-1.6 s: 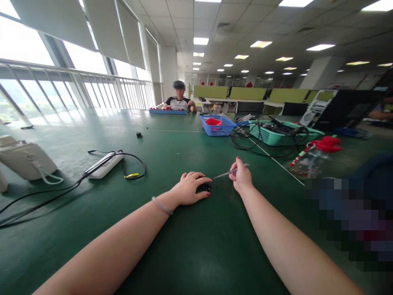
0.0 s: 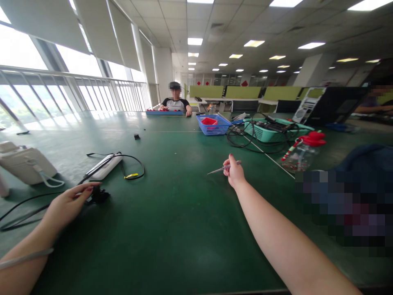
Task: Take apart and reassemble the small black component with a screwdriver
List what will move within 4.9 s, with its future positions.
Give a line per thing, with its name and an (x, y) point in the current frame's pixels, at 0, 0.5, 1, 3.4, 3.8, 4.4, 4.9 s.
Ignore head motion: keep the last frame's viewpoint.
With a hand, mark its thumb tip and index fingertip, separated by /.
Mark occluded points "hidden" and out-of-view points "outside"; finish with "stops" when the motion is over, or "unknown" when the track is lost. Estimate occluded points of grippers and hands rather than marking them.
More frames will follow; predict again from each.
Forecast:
silver screwdriver: (225, 168) (224, 168) (224, 167) hidden (213, 174) (210, 175) (214, 172)
black component housing: (100, 197) (102, 196) (102, 196) (203, 179) stops
left hand: (96, 188)/(99, 184) (97, 192)/(103, 187) (95, 196)/(95, 186) (203, 183)/(204, 171) (202, 184)/(202, 175) stops

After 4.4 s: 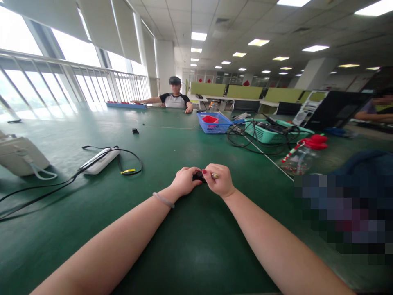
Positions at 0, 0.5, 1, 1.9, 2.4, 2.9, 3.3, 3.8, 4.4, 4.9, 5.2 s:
silver screwdriver: (211, 175) (215, 171) (218, 169) (223, 167) (214, 171) (218, 167) (205, 173) (213, 170) (228, 172) stops
black component housing: (199, 176) (199, 176) (199, 176) (199, 176) (199, 176) (199, 177) (196, 177) (199, 177) (199, 177) (205, 188) (206, 192)
small black component insert: hidden hidden hidden (210, 188) (210, 188) (210, 188) (210, 188) (210, 188) (210, 188) (212, 189) (188, 187)
left hand: (201, 181)/(201, 173) (200, 182)/(201, 172) (200, 181)/(200, 172) (198, 180)/(201, 172) (199, 182)/(200, 172) (200, 183)/(202, 172) (201, 182)/(199, 176) (201, 182)/(202, 172) (192, 172)/(193, 170) (217, 197)/(217, 184) (214, 197)/(215, 190)
right hand: (203, 170)/(209, 181) (213, 161)/(213, 175) unknown

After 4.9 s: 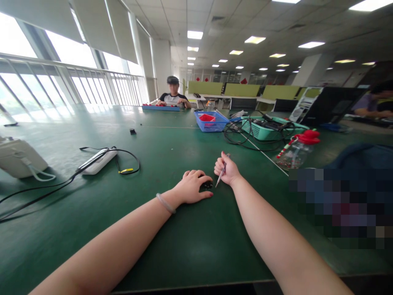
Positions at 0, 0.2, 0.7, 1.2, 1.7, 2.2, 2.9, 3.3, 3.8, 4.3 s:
black component housing: (201, 185) (203, 188) (107, 191) (85, 190) (86, 189) (96, 191) stops
small black component insert: (208, 185) (185, 184) (135, 182) (82, 181) (84, 182) (93, 186) (96, 187) hidden hidden hidden
left hand: (213, 193)/(213, 181) (210, 193)/(211, 187) (117, 193)/(121, 187) (78, 178)/(83, 173) (83, 182)/(82, 178) (88, 186)/(94, 180) (90, 186)/(99, 180) (91, 186)/(97, 180) stops

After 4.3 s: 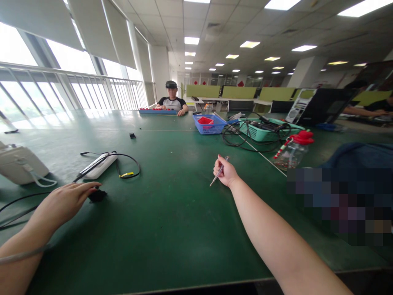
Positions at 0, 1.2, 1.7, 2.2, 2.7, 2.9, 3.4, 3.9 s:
black component housing: (97, 197) (99, 196) (99, 195) (99, 195) (101, 192) (103, 194) (165, 190) (196, 179)

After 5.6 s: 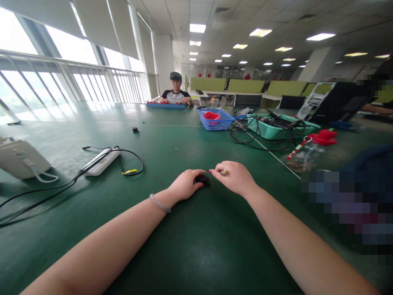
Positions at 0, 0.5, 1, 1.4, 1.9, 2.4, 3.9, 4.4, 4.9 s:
silver screwdriver: (220, 171) (223, 191) (219, 201) (219, 199) (221, 196) (227, 182) (228, 181) (225, 181) (225, 177)
right hand: (212, 172)/(220, 179) (216, 188)/(216, 190) (211, 198)/(211, 200) (212, 198)/(211, 199) (212, 195)/(212, 198) (219, 181)/(218, 185) (222, 181)/(220, 183) (221, 184)/(216, 182) (222, 180)/(217, 176)

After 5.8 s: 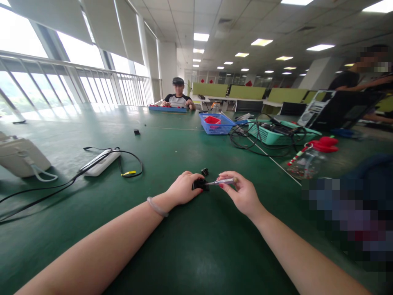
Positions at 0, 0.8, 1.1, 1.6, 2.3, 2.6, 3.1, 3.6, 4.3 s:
silver screwdriver: (222, 181) (223, 179) (224, 178) (223, 180) (223, 178) (223, 178) (223, 182) (218, 185) (216, 187)
right hand: (220, 183)/(220, 177) (221, 178)/(224, 170) (227, 174)/(228, 169) (223, 178)/(225, 170) (225, 177)/(226, 166) (227, 174)/(228, 169) (222, 181)/(222, 173) (218, 188)/(211, 184) (216, 188)/(216, 181)

